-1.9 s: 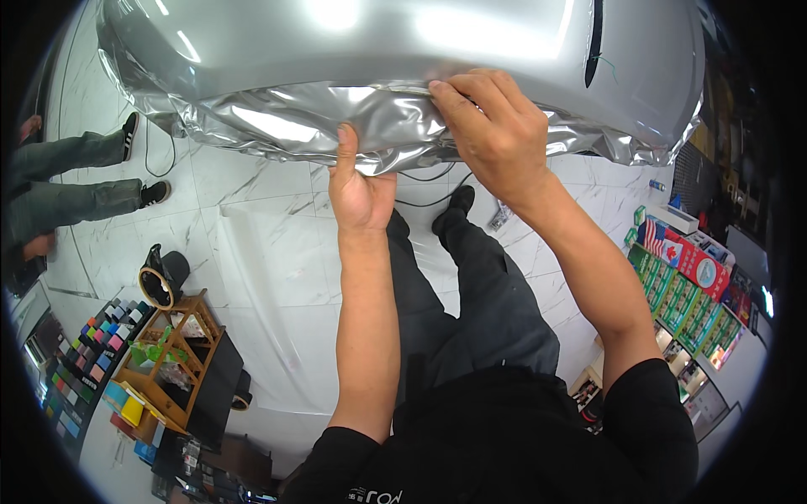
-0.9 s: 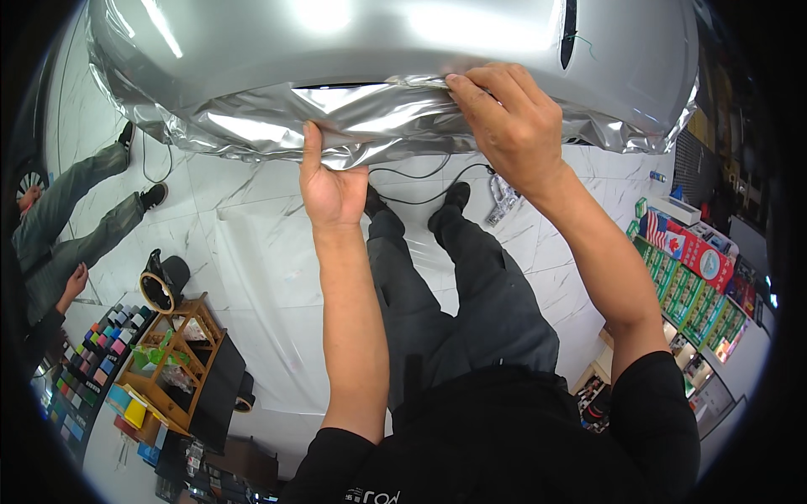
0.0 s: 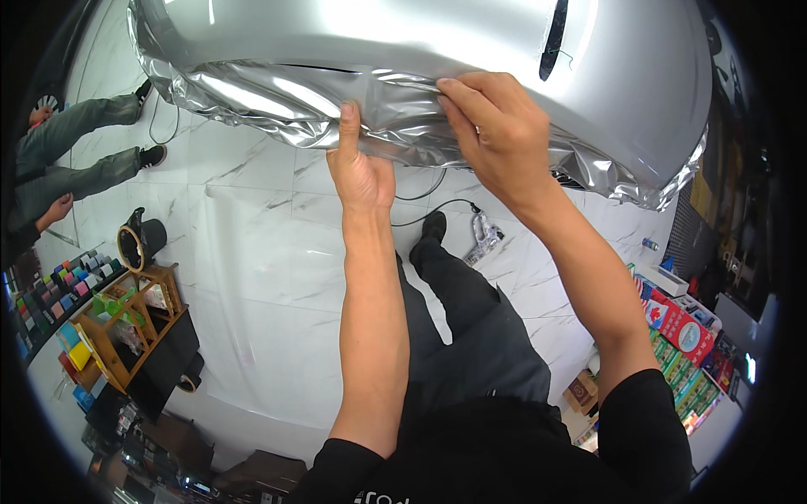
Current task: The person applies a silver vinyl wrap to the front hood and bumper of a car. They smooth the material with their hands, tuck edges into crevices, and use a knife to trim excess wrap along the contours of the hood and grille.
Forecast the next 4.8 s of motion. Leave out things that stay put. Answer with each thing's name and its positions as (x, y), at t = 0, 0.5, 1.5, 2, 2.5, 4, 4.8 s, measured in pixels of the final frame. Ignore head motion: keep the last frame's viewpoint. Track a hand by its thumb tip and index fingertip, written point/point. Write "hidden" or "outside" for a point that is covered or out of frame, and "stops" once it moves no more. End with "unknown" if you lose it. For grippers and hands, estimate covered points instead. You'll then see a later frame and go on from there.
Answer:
slim metal utility knife: (419, 86) (402, 82) (407, 82) (433, 89) (461, 97) (526, 119) (506, 112)
silver vinyl wrap: (372, 111) (375, 113) (374, 115) (381, 119) (387, 122) (416, 134) (425, 128)
left hand: (343, 108)/(359, 98) (353, 111)/(361, 100) (344, 117)/(360, 106) (339, 120)/(354, 111) (327, 122)/(347, 116) (308, 133)/(327, 110) (408, 123)/(423, 110)
right hand: (449, 99)/(444, 84) (435, 96)/(424, 79) (442, 98)/(428, 78) (468, 108)/(459, 89) (494, 115)/(487, 97) (550, 139)/(551, 123) (529, 132)/(531, 120)

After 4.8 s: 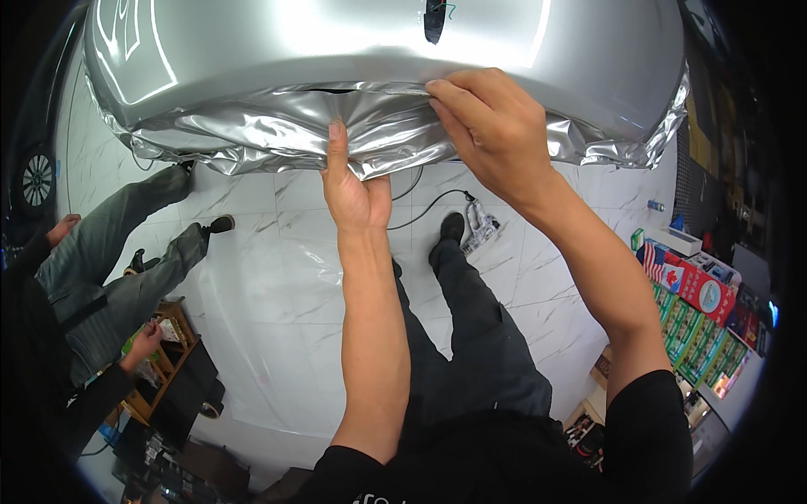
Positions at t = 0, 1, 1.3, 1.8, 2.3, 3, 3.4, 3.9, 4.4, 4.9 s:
slim metal utility knife: (409, 89) (419, 89) (441, 91) (477, 97) (504, 102) (537, 111) (552, 114) (571, 120) (585, 125) (606, 138)
silver vinyl wrap: (347, 129) (355, 135) (361, 136) (374, 143) (381, 148) (394, 149) (396, 147) (400, 144) (396, 143) (413, 134)
left hand: (324, 127)/(343, 111) (319, 140)/(340, 118) (316, 144)/(335, 125) (310, 149)/(329, 124) (301, 153)/(321, 128) (289, 159)/(309, 132) (280, 162)/(301, 133) (267, 168)/(293, 137) (254, 170)/(279, 139) (311, 170)/(323, 140)
right hand: (443, 105)/(437, 90) (461, 107)/(448, 85) (482, 108)/(471, 89) (513, 113)/(504, 95) (537, 123)/(531, 104) (559, 132)/(565, 113) (572, 128)/(577, 116) (590, 138)/(594, 125) (602, 141)/(604, 129) (616, 148)/(625, 141)

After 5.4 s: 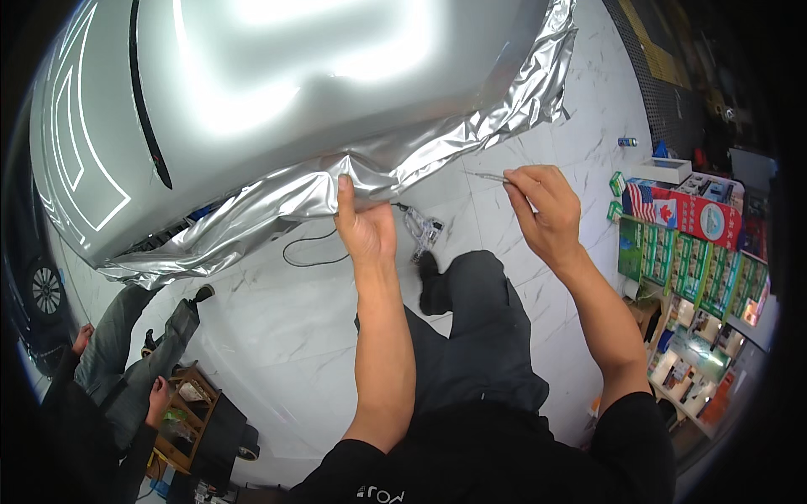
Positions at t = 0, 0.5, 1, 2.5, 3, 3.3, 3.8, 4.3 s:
slim metal utility knife: (489, 176) (375, 148) (373, 143) (440, 126) (458, 121) (466, 119) (474, 118) (482, 117)
silver vinyl wrap: (322, 186) (319, 195) (330, 191) (355, 197) (357, 201) stops
left hand: (342, 178)/(342, 157) (322, 195)/(326, 173) (336, 191)/(345, 170) (323, 213)/(326, 191) (317, 216)/(319, 196) (316, 220)/(315, 200) stops
right hand: (511, 188)/(510, 176) (411, 145)/(401, 136) (407, 139)/(394, 130) (470, 127)/(462, 116) (484, 121)/(480, 113) (490, 119)/(488, 111) (499, 120)/(495, 110) (500, 119)/(500, 108)

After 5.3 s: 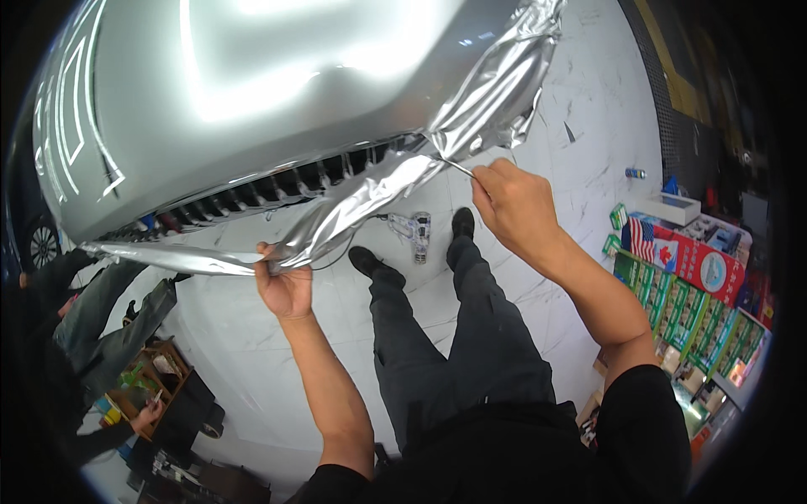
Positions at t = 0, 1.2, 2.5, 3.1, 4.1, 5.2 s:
slim metal utility knife: (458, 166) (542, 265) (473, 205) (483, 233) (602, 177) (507, 102)
silver vinyl wrap: (303, 239) (316, 212) (360, 213) (266, 276) (464, 109) (481, 104)
left hand: (251, 265)/(255, 248) (380, 196)/(338, 185) (433, 207)/(424, 190) (400, 280)/(391, 279) (394, 134)/(380, 141) (416, 124)/(406, 113)
right hand: (479, 185)/(478, 179) (542, 279)/(545, 278) (482, 221)/(488, 224) (488, 247)/(491, 250) (607, 186)/(606, 191) (530, 110)/(521, 102)

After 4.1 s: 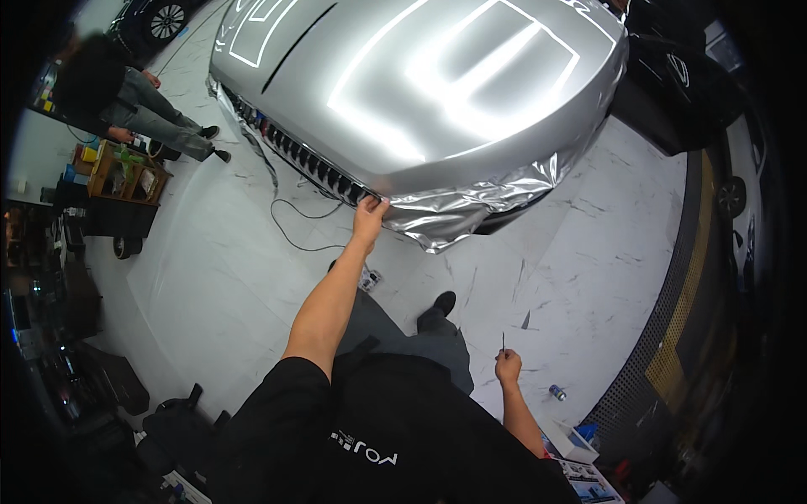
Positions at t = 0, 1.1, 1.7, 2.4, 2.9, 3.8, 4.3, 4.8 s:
slim metal utility knife: (503, 343) (440, 219) (413, 207) (403, 202) (403, 189) (395, 201) (401, 202) (403, 200)
silver vinyl wrap: (435, 217) (433, 213) (418, 213) (410, 213) stops
left hand: (387, 195)/(382, 194) (394, 195)/(398, 189) (389, 194)/(393, 189) (388, 200)/(390, 198) (390, 189)/(396, 184) stops
right hand: (501, 351)/(499, 354) (449, 232)/(445, 223) (425, 215)/(418, 207) (421, 211)/(416, 200) (422, 199)/(416, 192) (411, 209)/(409, 202) (416, 217)/(414, 207) (417, 214)/(415, 205)

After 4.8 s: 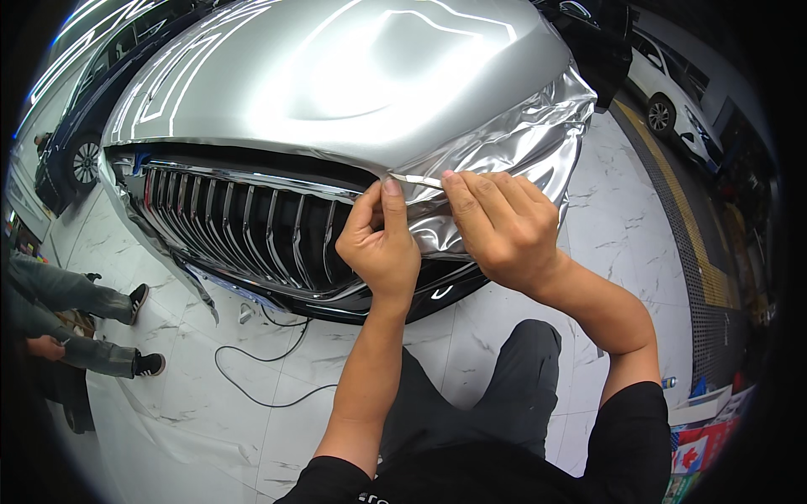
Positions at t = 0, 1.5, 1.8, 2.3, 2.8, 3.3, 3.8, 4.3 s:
slim metal utility knife: (422, 180) (423, 178) (425, 176) (426, 181) (418, 191) (424, 195) (463, 241) (440, 233)
silver vinyl wrap: (436, 214) (435, 214) (435, 214) (433, 214) (488, 161) stops
right hand: (464, 201)/(456, 171) (465, 198)/(457, 167) (467, 192)/(457, 163) (463, 203)/(455, 176) (446, 220)/(444, 202) (447, 222)/(457, 228) (453, 222)/(445, 247) (429, 206)/(408, 225)

